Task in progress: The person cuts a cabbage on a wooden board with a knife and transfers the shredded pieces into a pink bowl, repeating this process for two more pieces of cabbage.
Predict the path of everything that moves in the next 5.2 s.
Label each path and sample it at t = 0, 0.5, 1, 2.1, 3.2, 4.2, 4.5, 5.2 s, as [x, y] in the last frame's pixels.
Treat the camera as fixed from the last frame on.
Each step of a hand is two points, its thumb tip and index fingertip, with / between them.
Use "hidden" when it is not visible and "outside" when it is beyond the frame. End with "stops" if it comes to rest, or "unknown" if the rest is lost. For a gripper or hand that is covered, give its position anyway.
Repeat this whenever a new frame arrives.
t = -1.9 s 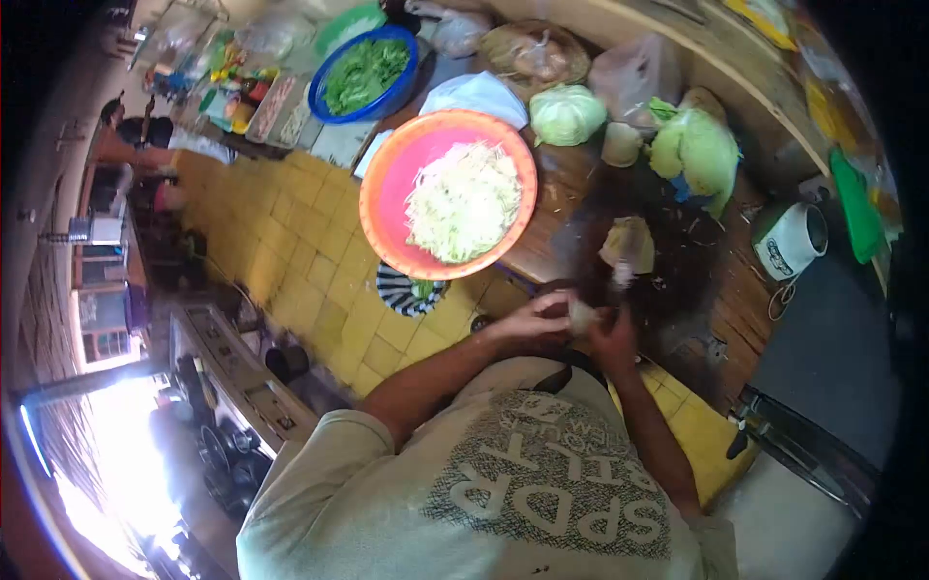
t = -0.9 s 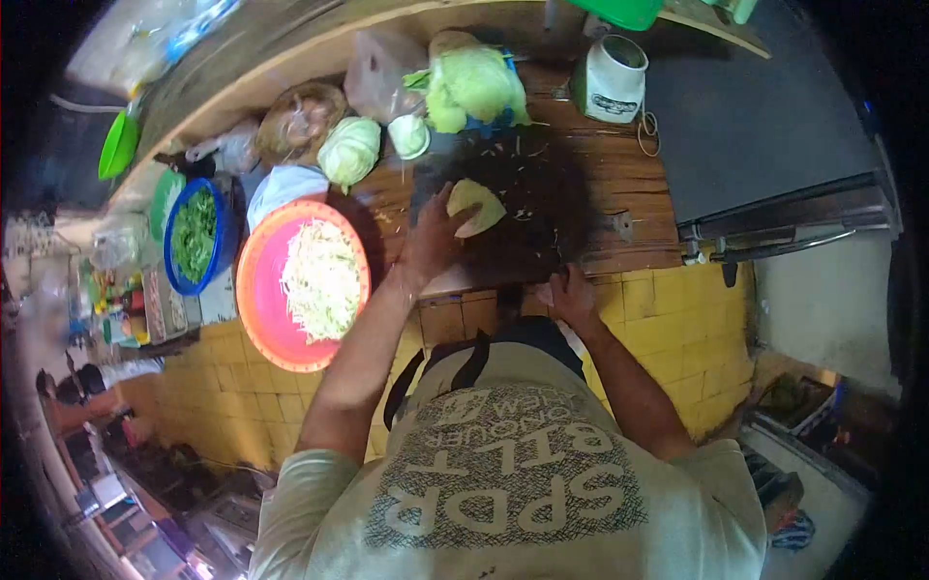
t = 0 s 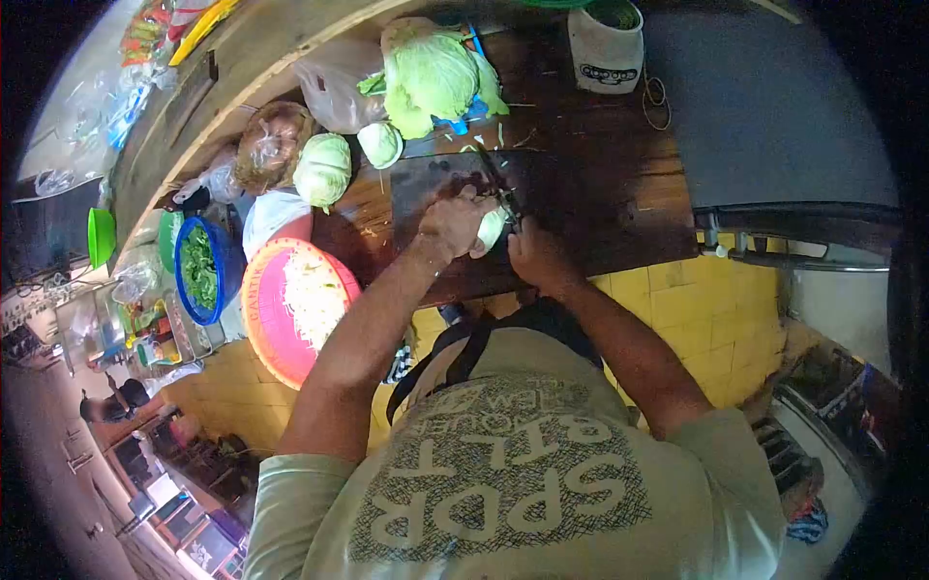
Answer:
kitchen knife: [498, 186] [504, 205] [498, 200] [492, 211] [491, 212] [486, 216] stops
left hand: [475, 247]/[491, 204] [474, 246]/[491, 205] [472, 250]/[485, 210] [471, 247]/[478, 212] [470, 251]/[473, 209] [468, 248]/[467, 209] stops
right hand: [512, 240]/[523, 233] [513, 248]/[526, 235] [510, 247]/[521, 236] [508, 253]/[517, 241] [509, 258]/[518, 249] [506, 262]/[513, 252] [510, 261]/[517, 251] [505, 267]/[513, 254]

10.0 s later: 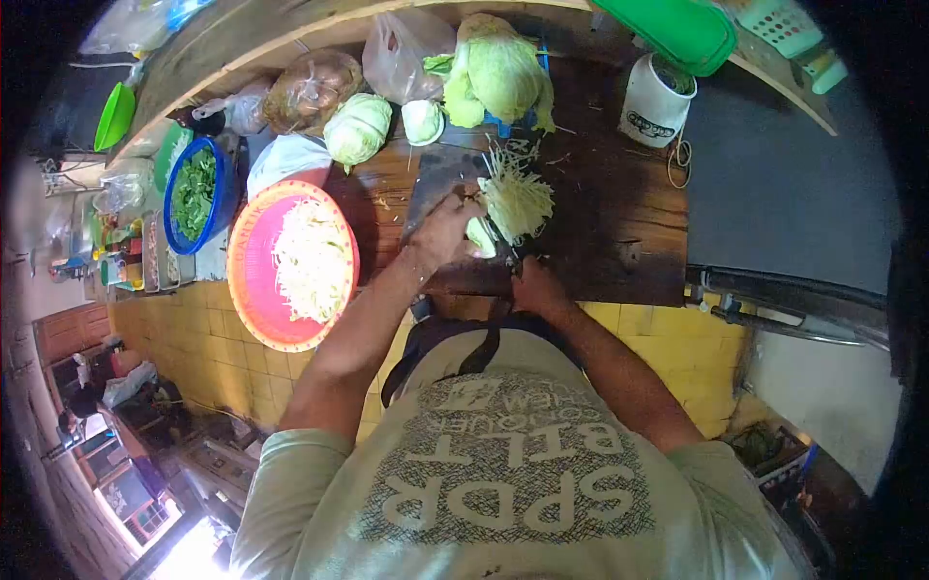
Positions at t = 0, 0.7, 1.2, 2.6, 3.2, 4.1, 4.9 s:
kitchen knife: [496, 232] [496, 226] [484, 218] [469, 215] [460, 213] [452, 211] [451, 217]
green cabbage wedge: [480, 236] [467, 229] [469, 234] [464, 236] [461, 240] [455, 235] [452, 237]
left hand: [476, 247]/[481, 209] [468, 234]/[463, 212] [459, 244]/[473, 221] [461, 244]/[462, 224] [457, 245]/[460, 230] [444, 241]/[451, 228] [450, 245]/[447, 236]
right hand: [512, 280]/[525, 268] [519, 270]/[532, 261] [505, 263]/[517, 254] [487, 259]/[499, 249] [485, 259]/[493, 250] stops

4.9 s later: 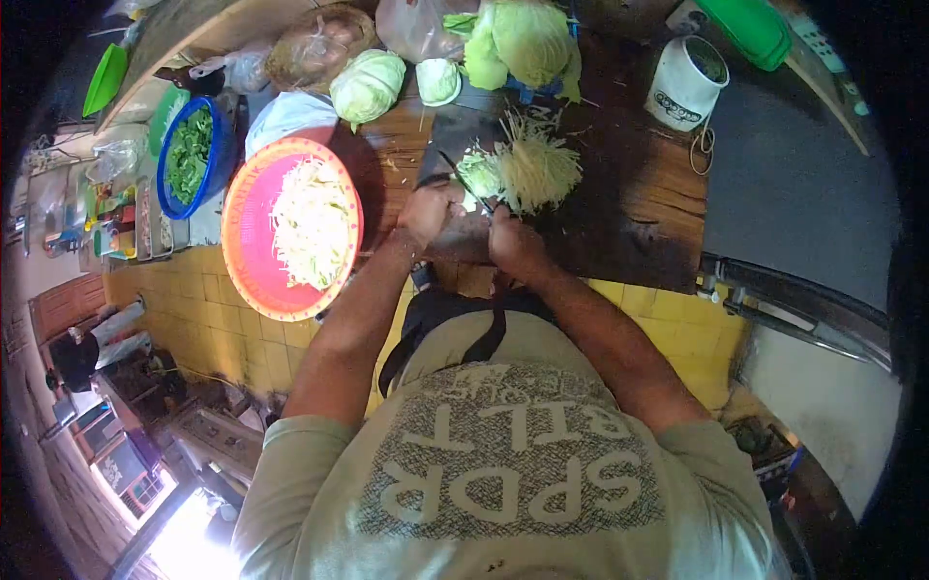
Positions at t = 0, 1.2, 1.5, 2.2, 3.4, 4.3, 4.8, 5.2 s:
kitchen knife: [464, 183] [464, 197] [507, 192] [596, 187] hidden hidden [493, 172] [481, 223]
pink colander bowl: [292, 229] [292, 229] [292, 229] [292, 229] [292, 229] [348, 343] [471, 284] [468, 283]
pile of shredded cabbage: [528, 170] [528, 170] [528, 170] [542, 172] [508, 184] [508, 184] [485, 192] [493, 255]
left hand: [462, 212]/[459, 202] [435, 215]/[431, 209] [434, 211]/[432, 197] [534, 143]/[527, 140] [427, 266]/[428, 249] [359, 404]/[359, 397] [455, 334]/[461, 333] [456, 334]/[462, 337]
right hand: [494, 228]/[502, 219] [498, 240]/[506, 234] [540, 232]/[549, 225] [600, 213]/[607, 199] [594, 183]/[597, 167] [523, 146]/[508, 130] [516, 172]/[499, 160] [521, 212]/[514, 204]

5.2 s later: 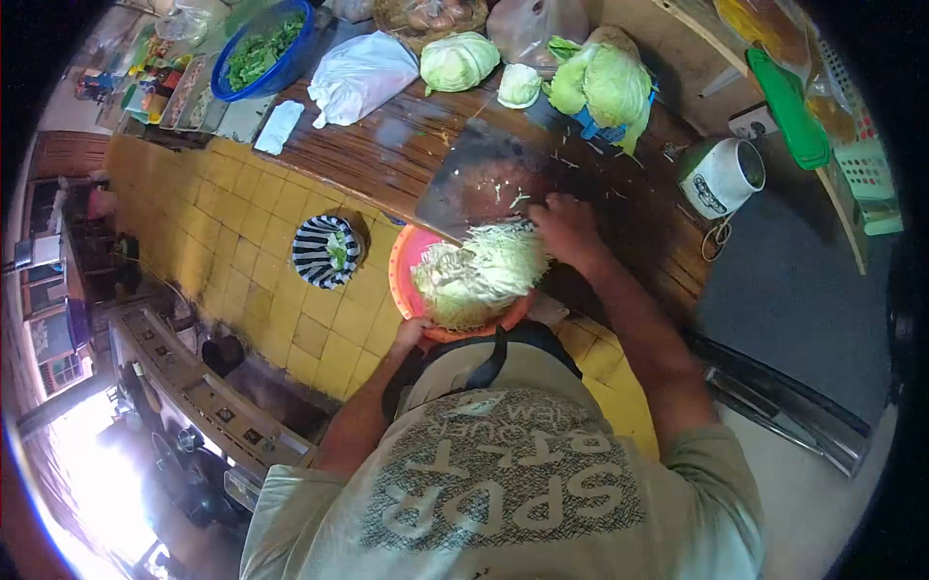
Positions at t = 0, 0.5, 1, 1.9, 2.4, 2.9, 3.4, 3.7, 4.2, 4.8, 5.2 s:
kitchen knife: [508, 220] [513, 232] [593, 258] [560, 250] [561, 244] [562, 238] [566, 215] [564, 219] [563, 225] [576, 237] [560, 235]
pink colander bowl: [462, 278] [464, 281] [461, 280] [357, 302] [320, 183] [326, 143] stops
pile of shredded cabbage: [496, 261] [490, 260] [467, 277] [374, 294] [337, 187] [342, 143] stops
small pale cabbage chunk: [518, 86] [518, 86] [518, 86] [518, 86] [518, 86] [518, 86] [530, 98] [508, 191] [510, 203] [531, 220] [523, 223]
left hand: [431, 323]/[436, 328] [431, 317]/[432, 325] [430, 320]/[436, 325] [377, 362]/[374, 357] [316, 261]/[319, 254] [484, 181]/[493, 149] [527, 120]/[534, 84] [498, 216]/[508, 190] [508, 215]/[512, 186] [527, 195]/[528, 178] [513, 236]/[521, 207]
right hand: [548, 225]/[545, 216] [547, 273]/[552, 263] [591, 279]/[602, 269] [566, 272]/[575, 257] [565, 271]/[575, 260] [557, 265]/[576, 258] [563, 264]/[576, 260] [560, 268]/[573, 259] [555, 279]/[569, 270] [561, 288]/[576, 281] [550, 279]/[563, 277]

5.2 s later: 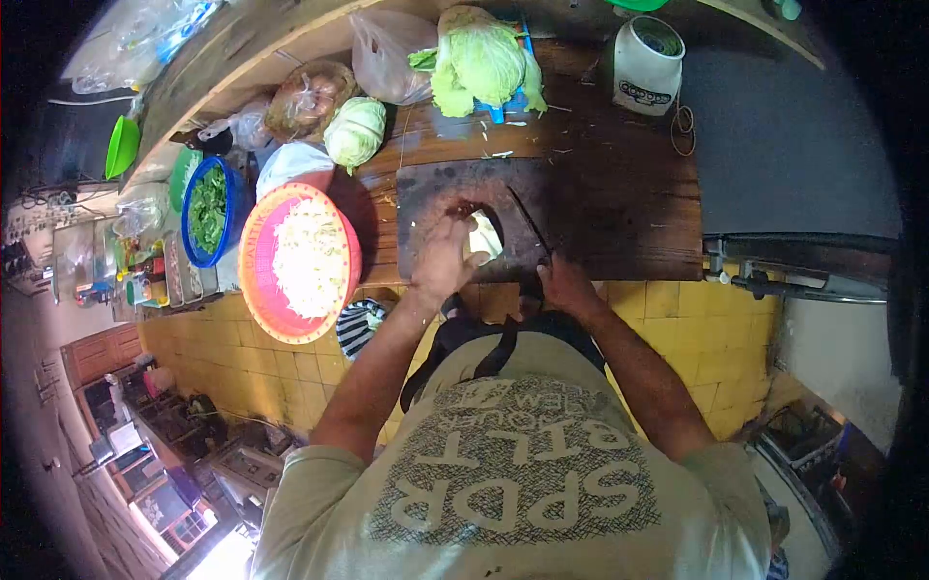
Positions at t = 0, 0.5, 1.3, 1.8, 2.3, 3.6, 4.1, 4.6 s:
kitchen knife: [528, 223] [500, 236] [490, 219] [507, 228] [486, 223] [505, 224] [528, 216] [513, 225]
small pale cabbage chunk: [482, 238] [483, 241] [481, 241] [479, 241] [481, 240] [471, 242] [453, 227] [461, 237]
left hand: [478, 255]/[470, 227] [478, 256]/[474, 224] [477, 248]/[477, 217] [475, 251]/[470, 219] [478, 252]/[474, 220] [475, 264]/[451, 227] [454, 248]/[442, 224] [458, 238]/[446, 218]
right hand: [541, 269]/[554, 258] [516, 283]/[529, 273] [507, 271]/[518, 262] [529, 267]/[540, 254] [508, 268]/[516, 257] [523, 260]/[534, 245] [542, 270]/[555, 258] [526, 277]/[537, 263]

